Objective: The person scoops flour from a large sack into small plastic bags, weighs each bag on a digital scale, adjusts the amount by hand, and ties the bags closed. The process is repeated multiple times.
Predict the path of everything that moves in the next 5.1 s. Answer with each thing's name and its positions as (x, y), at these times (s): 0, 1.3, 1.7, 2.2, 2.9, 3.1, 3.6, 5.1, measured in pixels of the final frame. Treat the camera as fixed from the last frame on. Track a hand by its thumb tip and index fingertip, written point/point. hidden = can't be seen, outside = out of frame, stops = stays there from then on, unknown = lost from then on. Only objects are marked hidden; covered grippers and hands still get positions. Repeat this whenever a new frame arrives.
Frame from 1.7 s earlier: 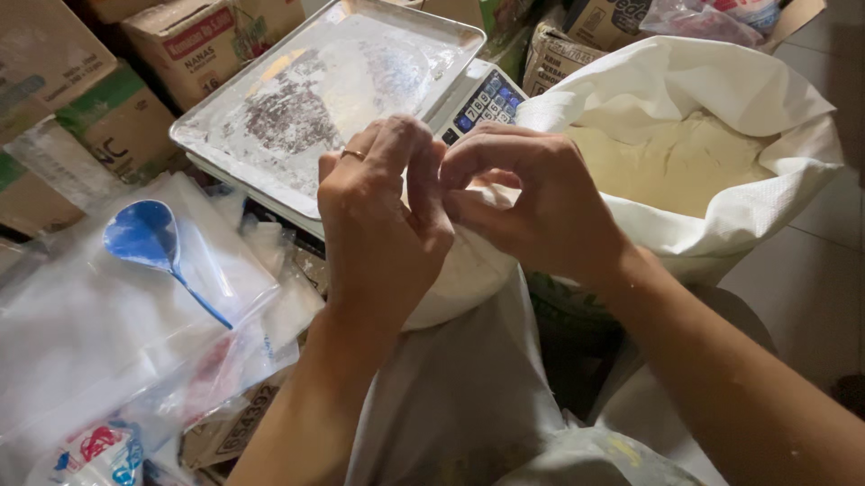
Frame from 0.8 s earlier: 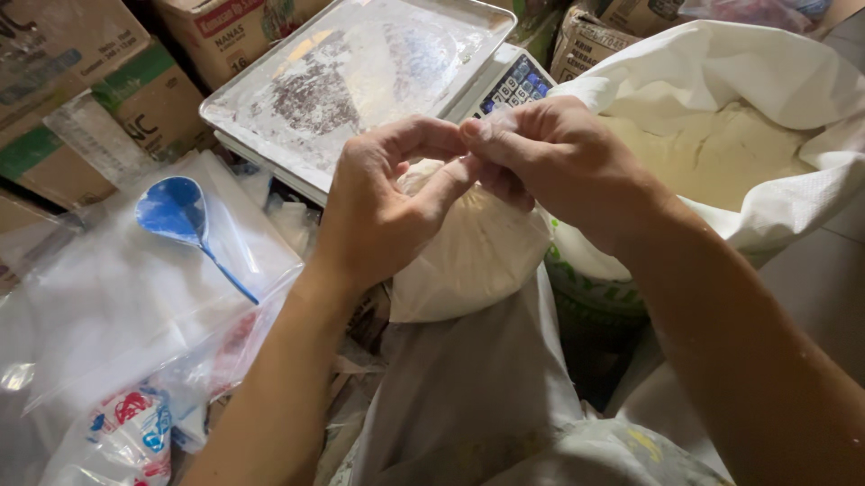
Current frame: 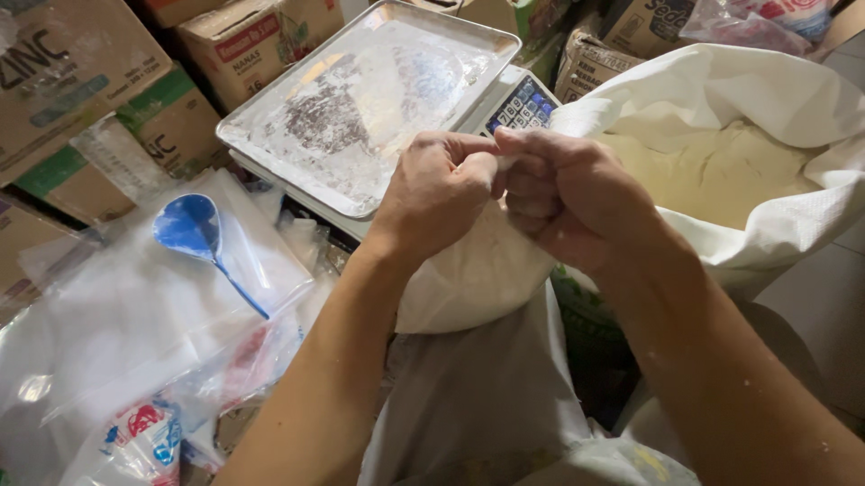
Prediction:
tied plastic bag of flour: (476, 270) (520, 286) (416, 262) (465, 248) (480, 228) (507, 218) (719, 207) outside
left hand: (479, 161)/(499, 181) (532, 171)/(547, 191) (559, 189)/(566, 198) (357, 116)/(388, 103) (404, 224)/(418, 230) (423, 210)/(446, 209) (651, 170)/(671, 172) outside
right hand: (515, 128)/(540, 160) (494, 144)/(479, 147) (448, 192)/(458, 183) (437, 198)/(522, 157) (480, 133)/(521, 167) (518, 104)/(565, 148) outside outside

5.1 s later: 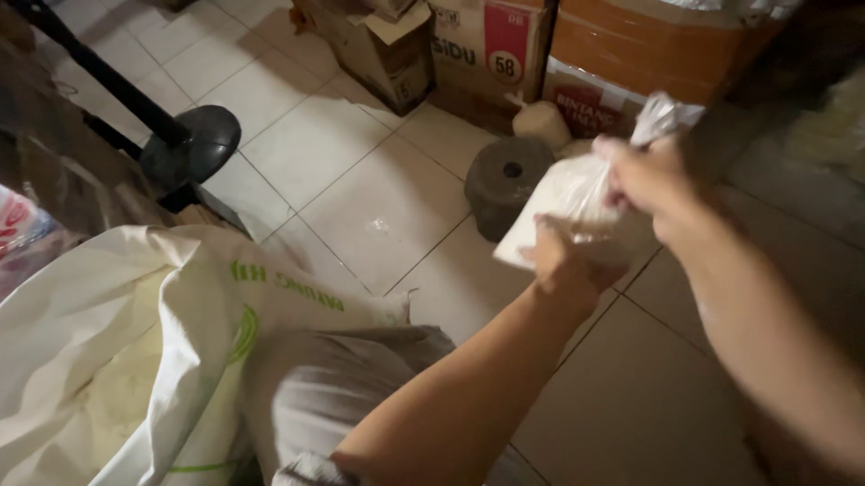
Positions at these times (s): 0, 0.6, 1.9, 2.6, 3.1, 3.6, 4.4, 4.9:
tied plastic bag of flour: (574, 209) (603, 135) (603, 135) hidden hidden hidden hidden hidden
left hand: (538, 213)/(573, 220) (566, 154)/(590, 165) (412, 234)/(438, 284) (127, 401)/(157, 394) outside outside outside outside
right hand: (605, 153)/(617, 160) (631, 84)/(619, 62) (477, 219)/(474, 215) (176, 377)/(169, 376) outside outside outside outside

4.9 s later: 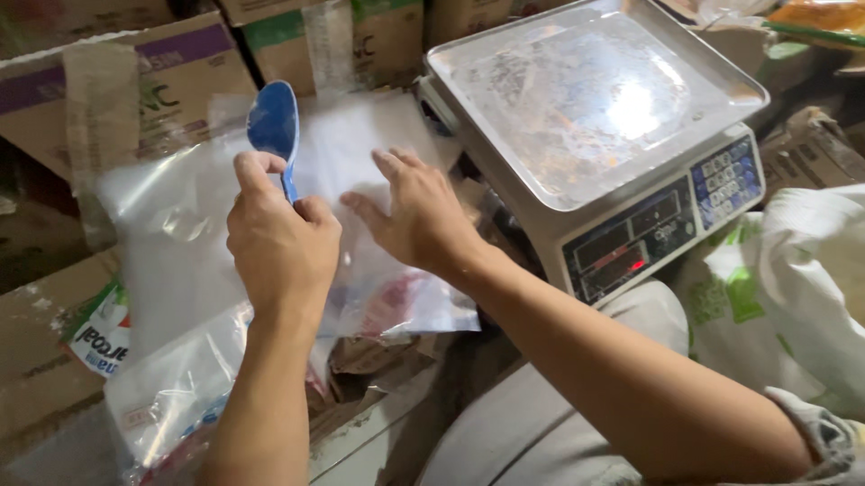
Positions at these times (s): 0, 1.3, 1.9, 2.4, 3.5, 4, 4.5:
blue plastic spoon: (277, 135) (472, 199) stops
clear plastic bag: (358, 203) (434, 174) (514, 180) (507, 205) (585, 177) (613, 112) (661, 126)
left hand: (301, 199)/(276, 167) (426, 114)/(427, 133) (536, 209)/(517, 240) (543, 228)/(528, 227) (505, 128)/(543, 94) outside (666, 35)/(634, 87)
right hand: (352, 200)/(380, 154) (479, 178)/(469, 158) (578, 192)/(540, 191) (557, 209)/(533, 208) (716, 155)/(733, 130) (785, 34)/(729, 61) (776, 88)/(748, 82)

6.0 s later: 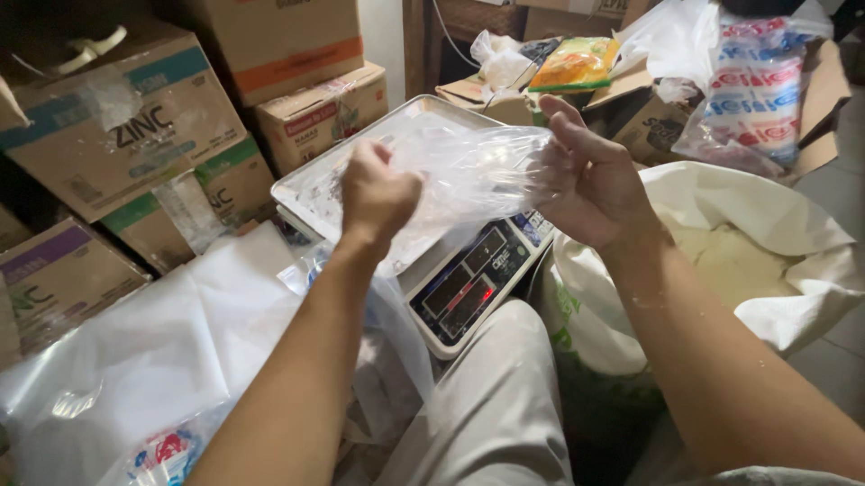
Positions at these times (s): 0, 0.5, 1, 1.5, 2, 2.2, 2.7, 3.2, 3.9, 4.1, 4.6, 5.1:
clear plastic bag: (459, 175) (470, 169) (494, 181) (543, 175) (558, 178) (562, 181) (574, 182) (577, 191) (585, 194) stops
translucent plastic scoop cup: hidden hidden hidden hidden hidden hidden (656, 283) (646, 264) (630, 301) (636, 303) (634, 287) (627, 311)
left hand: (418, 169)/(387, 156) (418, 193)/(450, 170) (454, 202)/(457, 163) (492, 198)/(502, 170) (510, 198)/(519, 172) (516, 199)/(526, 176) (529, 202)/(538, 181) (534, 209)/(544, 188) (539, 218)/(551, 196) (531, 214)/(551, 189) (527, 218)/(541, 193) (532, 219)/(544, 194)
right hand: (562, 134)/(550, 112) (487, 194)/(518, 156) (572, 185)/(560, 181) (611, 330)/(599, 341) (644, 256)/(668, 265) (635, 267)/(657, 292) (643, 261)/(660, 258) (631, 299)/(655, 243) (635, 305)/(629, 288) (636, 296)/(632, 276) (630, 281)/(661, 239) (627, 311)/(608, 275)

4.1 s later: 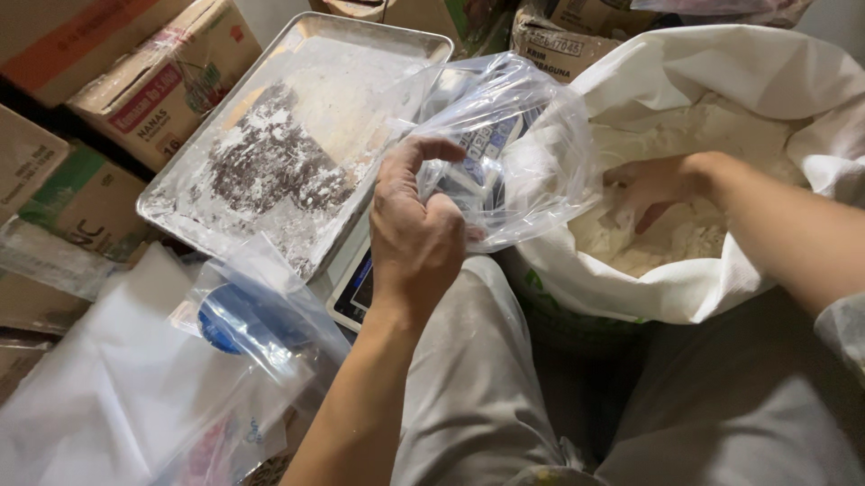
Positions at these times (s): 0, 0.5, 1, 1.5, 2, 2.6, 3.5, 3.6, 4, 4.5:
clear plastic bag: (507, 151) (502, 150) (505, 150) (518, 156) (496, 159) (536, 106) (570, 90) (581, 128) (568, 185) (489, 221)
translucent plastic scoop cup: (604, 229) (603, 195) (597, 234) (605, 237) (619, 226) (664, 177) (714, 117) (703, 116) (620, 85) (502, 141)
left hand: (431, 198)/(454, 150) (430, 202)/(446, 154) (436, 202)/(449, 156) (429, 211)/(461, 157) (408, 212)/(434, 140) (471, 89)/(474, 56) (669, 106)/(664, 48) (661, 101)/(662, 36) (591, 107)/(591, 24) (454, 172)/(452, 78)
right hand: (603, 225)/(597, 194) (599, 190)/(629, 130) (597, 235)/(572, 194) (605, 230)/(586, 210) (647, 207)/(624, 205) (734, 154)/(720, 152) (685, 72)/(750, 34) (664, 67)/(761, 5) (610, 99)/(651, 3) (511, 154)/(483, 78)

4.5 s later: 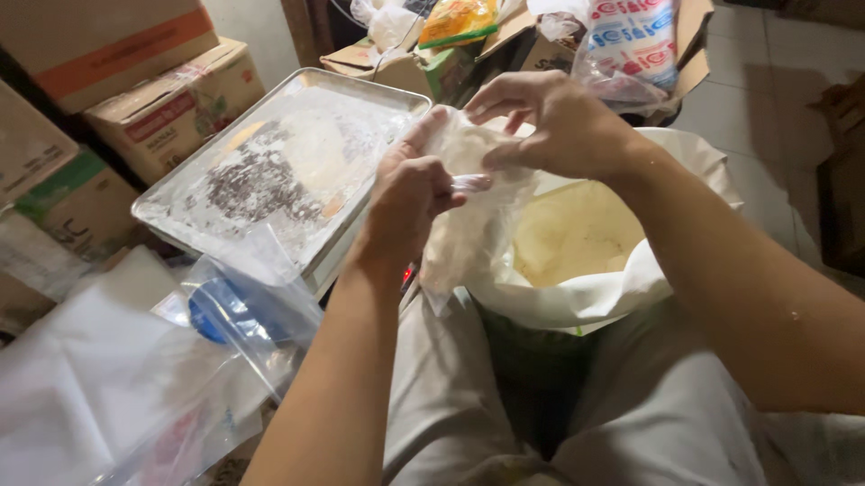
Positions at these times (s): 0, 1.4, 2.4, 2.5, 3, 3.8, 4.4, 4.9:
clear plastic bag: (466, 223) (421, 251) (426, 241) stops
translucent plastic scoop cup: (480, 155) (482, 124) (610, 197) (603, 202) (602, 196) (603, 190) (558, 258) (565, 253)
left hand: (443, 178)/(443, 114) (372, 203)/(377, 142) (372, 207)/(377, 147) (372, 208)/(376, 147) (371, 215)/(375, 154) (368, 218)/(372, 158) stops
right hand: (486, 164)/(468, 111) (509, 112)/(503, 58) (629, 214)/(583, 159) (629, 213)/(582, 176) (603, 221)/(577, 189) (586, 239)/(597, 180) (548, 269)/(549, 248) (574, 243)/(574, 240)

